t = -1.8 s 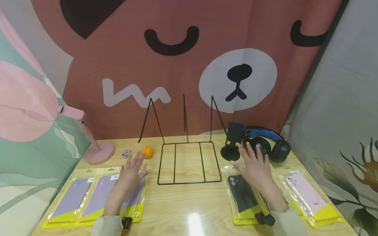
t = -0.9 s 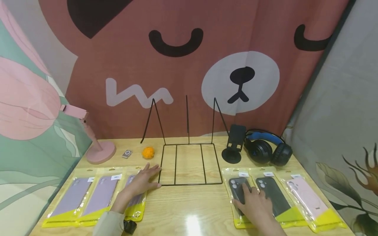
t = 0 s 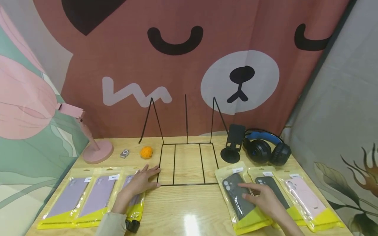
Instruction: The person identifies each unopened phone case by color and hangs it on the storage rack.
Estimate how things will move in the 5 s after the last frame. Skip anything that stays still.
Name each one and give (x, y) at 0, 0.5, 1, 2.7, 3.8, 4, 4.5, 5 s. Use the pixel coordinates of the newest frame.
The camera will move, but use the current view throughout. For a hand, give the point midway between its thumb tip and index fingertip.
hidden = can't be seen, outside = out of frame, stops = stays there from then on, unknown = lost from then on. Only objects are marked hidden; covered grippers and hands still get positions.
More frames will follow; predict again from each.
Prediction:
black phone case in yellow pouch: (239, 197) (200, 180) (189, 161) (183, 120) stops
black phone case in yellow pouch: (274, 195) (274, 195) (274, 195) (274, 195) (270, 196) (270, 195) (264, 196) (222, 181)
right hand: (240, 190) (213, 180) (201, 163) unknown

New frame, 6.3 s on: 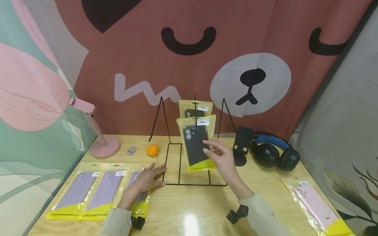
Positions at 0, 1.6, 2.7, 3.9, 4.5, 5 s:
black phone case in yellow pouch: (198, 144) (195, 130) stops
pink phone case in yellow pouch: (316, 207) (316, 207) (292, 201) (245, 179) (231, 148) (226, 131)

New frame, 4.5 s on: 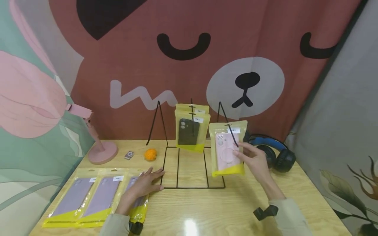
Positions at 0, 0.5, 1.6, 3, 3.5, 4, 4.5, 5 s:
pink phone case in yellow pouch: (227, 149) (223, 133) stops
purple phone case in yellow pouch: (73, 197) (73, 197) (73, 197) (73, 197) (74, 194) (75, 192) (78, 174) (127, 175)
right hand: (237, 149) (232, 135) (223, 177) (223, 181) stops

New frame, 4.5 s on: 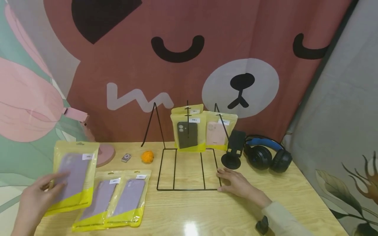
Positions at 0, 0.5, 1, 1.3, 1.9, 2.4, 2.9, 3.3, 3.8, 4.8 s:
purple phone case in yellow pouch: (72, 176) (121, 176) (131, 174) (131, 173) (135, 165) (147, 140) (154, 129) stops
purple phone case in yellow pouch: (100, 200) (100, 200) (100, 200) (100, 200) (100, 200) (100, 200) (100, 200) (100, 200) (100, 200) (91, 197)
left hand: (68, 178) (113, 183) (125, 179) (125, 178) (131, 166) (141, 146) (148, 134) (133, 151) unknown

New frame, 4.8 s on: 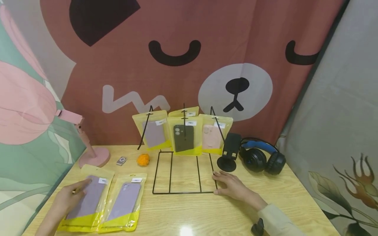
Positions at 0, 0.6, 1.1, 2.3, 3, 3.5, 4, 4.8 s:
purple phone case in yellow pouch: (88, 199) (89, 180) (105, 183) (128, 183) (147, 149) (151, 138) stops
left hand: (88, 185) (88, 173) (103, 176) (127, 175) (141, 148) (139, 144) (127, 189) (132, 197)

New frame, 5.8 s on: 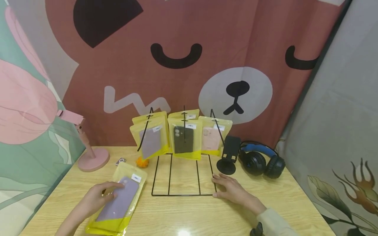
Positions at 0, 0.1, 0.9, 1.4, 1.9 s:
left hand: (122, 192) (120, 193) (119, 190) (123, 182) unknown

